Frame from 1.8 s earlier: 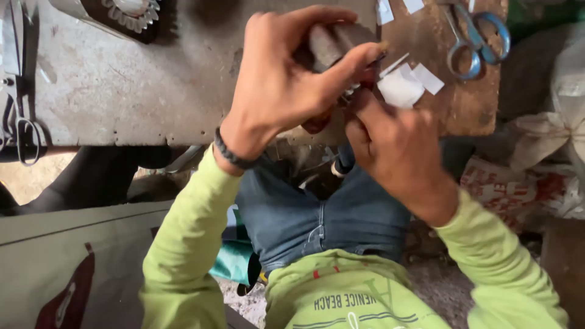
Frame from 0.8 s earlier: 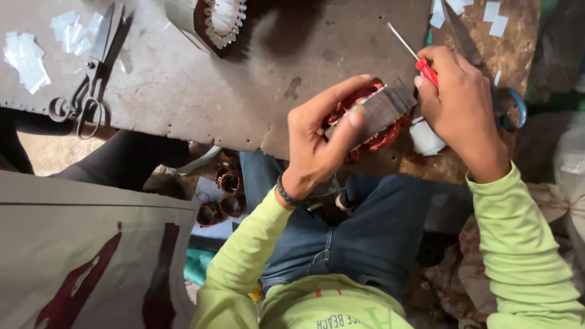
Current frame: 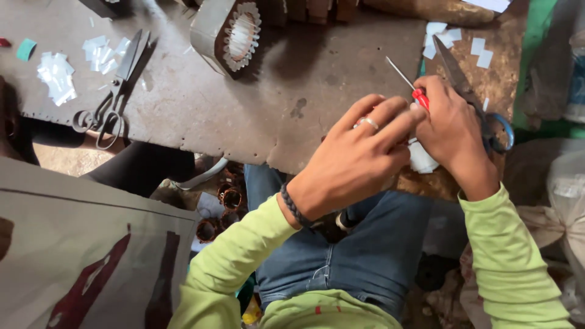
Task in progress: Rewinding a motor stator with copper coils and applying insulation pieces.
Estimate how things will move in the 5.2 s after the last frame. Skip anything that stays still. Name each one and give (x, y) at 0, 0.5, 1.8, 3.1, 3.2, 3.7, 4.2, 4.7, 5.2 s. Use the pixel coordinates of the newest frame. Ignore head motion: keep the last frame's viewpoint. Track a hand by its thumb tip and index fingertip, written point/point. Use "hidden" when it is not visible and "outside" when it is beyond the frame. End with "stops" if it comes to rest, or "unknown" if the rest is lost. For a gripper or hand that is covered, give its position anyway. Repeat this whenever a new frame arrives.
steel stator with copper windings: (366, 136) (359, 141) (377, 127) (370, 133) (367, 133) (366, 137) (370, 126) (393, 109) (391, 104)
red-handled screwdriver: (417, 93) (417, 91) (410, 96) (411, 99) (413, 96) (438, 108) (456, 142) (459, 128) (404, 201)
left hand: (398, 157)/(395, 147) (390, 157)/(388, 147) (387, 143)/(398, 109) (370, 177)/(337, 98) (369, 176)/(339, 102) (369, 180)/(335, 104) (379, 171)/(349, 90) (413, 121)/(376, 54) (407, 113)/(374, 42)
right hand: (418, 103)/(421, 82) (413, 103)/(420, 80) (401, 140)/(412, 141) (417, 116)/(425, 94) (419, 113)/(425, 96) (431, 125)/(444, 110) (444, 166)/(450, 149) (448, 149)/(459, 117) (400, 205)/(408, 187)

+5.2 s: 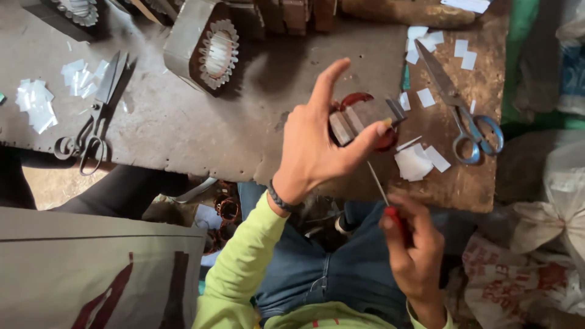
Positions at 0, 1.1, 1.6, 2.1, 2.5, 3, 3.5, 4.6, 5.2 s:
steel stator with copper windings: (366, 119) (343, 131) (352, 118) (385, 114) (386, 114) (341, 121) (340, 157) (340, 157) (344, 145)
red-handled screwdriver: (390, 211) (361, 169) (366, 172) (415, 191) (396, 168) (460, 173) (425, 120) (426, 119) (419, 220)
left hand: (381, 128)/(344, 60) (352, 133)/(328, 72) (362, 111)/(357, 82) (413, 119)/(396, 85) (419, 118)/(400, 87) (353, 113)/(341, 84) (352, 170)/(334, 126) (354, 181)/(324, 122) (359, 157)/(335, 106)
right hand: (387, 215)/(394, 197) (359, 174)/(367, 165) (370, 181)/(371, 168) (417, 199)/(421, 182) (391, 164)/(395, 151) (457, 178)/(461, 168) (415, 162)/(419, 148) (418, 130)/(433, 111) (431, 224)/(419, 209)

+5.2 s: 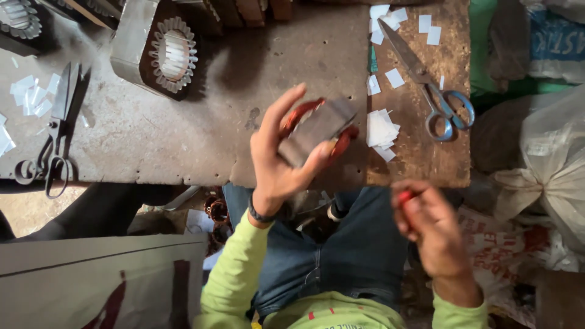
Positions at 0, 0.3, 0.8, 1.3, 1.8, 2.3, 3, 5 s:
steel stator with copper windings: (317, 133) (352, 99) (335, 102) (319, 140) (321, 139) (327, 148) stops
red-handled screwdriver: (405, 196) (388, 184) (424, 172) (425, 132) (420, 128) (421, 124) (404, 116) (405, 118)
left hand: (331, 145)/(298, 93) (378, 111)/(347, 48) (360, 108)/(328, 56) (328, 158)/(299, 96) (332, 160)/(300, 100) (211, 162)/(193, 122) (188, 57)/outside outside
right hand: (417, 199)/(404, 185) (381, 191)/(385, 167) (409, 174)/(417, 165) (400, 129)/(412, 115) (403, 123)/(411, 114) (410, 123)/(417, 107) (396, 118)/(408, 97) (395, 121)/(404, 106)

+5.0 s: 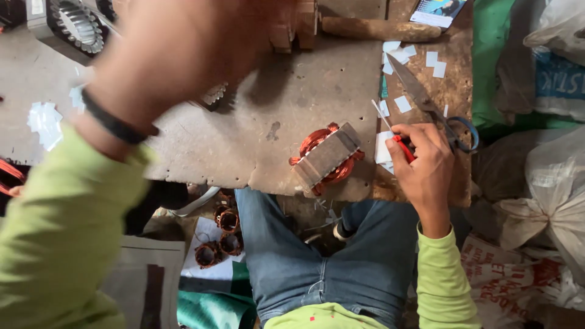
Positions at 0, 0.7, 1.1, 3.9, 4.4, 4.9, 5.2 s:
large bundle of copper wire coils: hidden (320, 92) (320, 90) (307, 77) (318, 79) stops
single copper wire coil: hidden hidden hidden (176, 144) (280, 170) (307, 198) (294, 215)
left hand: (266, 22)/(274, 12) (263, 113)/(268, 100) (240, 117)/(247, 120) (147, 163)/(170, 194) (283, 183)/(292, 99) (307, 204)/(312, 137) (294, 206)/(285, 195)
right hand: (389, 141)/(397, 129) (390, 140)/(397, 128) (389, 139)/(397, 127) (330, 106)/(329, 92) (296, 201)/(299, 132) (334, 187)/(328, 168) (350, 168)/(333, 157)

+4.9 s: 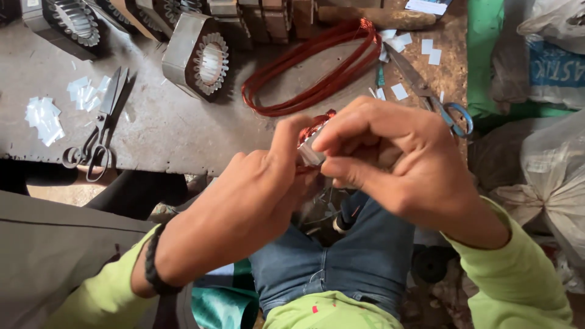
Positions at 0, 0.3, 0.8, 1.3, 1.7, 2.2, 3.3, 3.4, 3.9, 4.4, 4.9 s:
single copper wire coil: (306, 178) (294, 197) (316, 192) (342, 203) (381, 227) (400, 240) (389, 180) (378, 169) (373, 154) (369, 160) (356, 161)
left hand: (306, 184)/(311, 119) (294, 188)/(285, 178) (314, 202)/(317, 198) (238, 138)/(247, 174) (324, 207)/(323, 228) (315, 184)/(326, 198) (254, 147)/(259, 147) (257, 150)/(261, 151) (287, 167)/(293, 157) (294, 157)/(296, 141) (291, 159)/(288, 156)
right hand: (333, 167)/(327, 148) (348, 146)/(332, 138) (332, 221)/(314, 182) (460, 211)/(433, 197) (433, 243)/(429, 220) (404, 232)/(420, 212) (380, 182)/(403, 168) (363, 173)/(386, 158) (348, 180)/(366, 156) (360, 165)/(366, 171) (348, 160)/(351, 156)

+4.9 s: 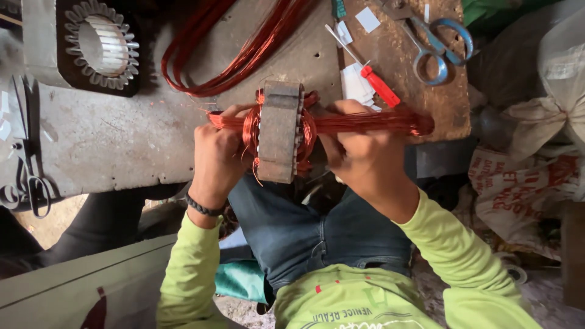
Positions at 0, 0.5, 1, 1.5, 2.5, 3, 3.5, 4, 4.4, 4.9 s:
red-handled screwdriver: (367, 72) (367, 72) (367, 72) (367, 72) (371, 75) (384, 50) stops
single copper wire coil: (334, 123) (340, 121) (340, 116) (339, 117) (346, 138) (347, 141) (347, 136) (346, 137) (341, 139) (336, 122)
small white insulation piece: hidden hidden hidden hidden (372, 114) (372, 114) (415, 124) (448, 145) (479, 164) (305, 135)
left hand: (256, 137)/(251, 135) (252, 142)/(249, 131) (252, 141)/(246, 137) (255, 141)/(247, 145) (285, 177)/(270, 143) (286, 182)/(270, 142) (284, 175)/(270, 140) (287, 184)/(268, 140) (286, 185)/(266, 138) (298, 183)/(266, 130)
right hand: (321, 128)/(324, 125) (329, 132)/(330, 125) (316, 124)/(327, 124) (316, 127)/(319, 122) (384, 85)/(391, 61) (403, 127)/(388, 113) (424, 142)/(433, 129) (445, 144)/(437, 137) (479, 156)/(474, 156) (323, 144)/(325, 138)

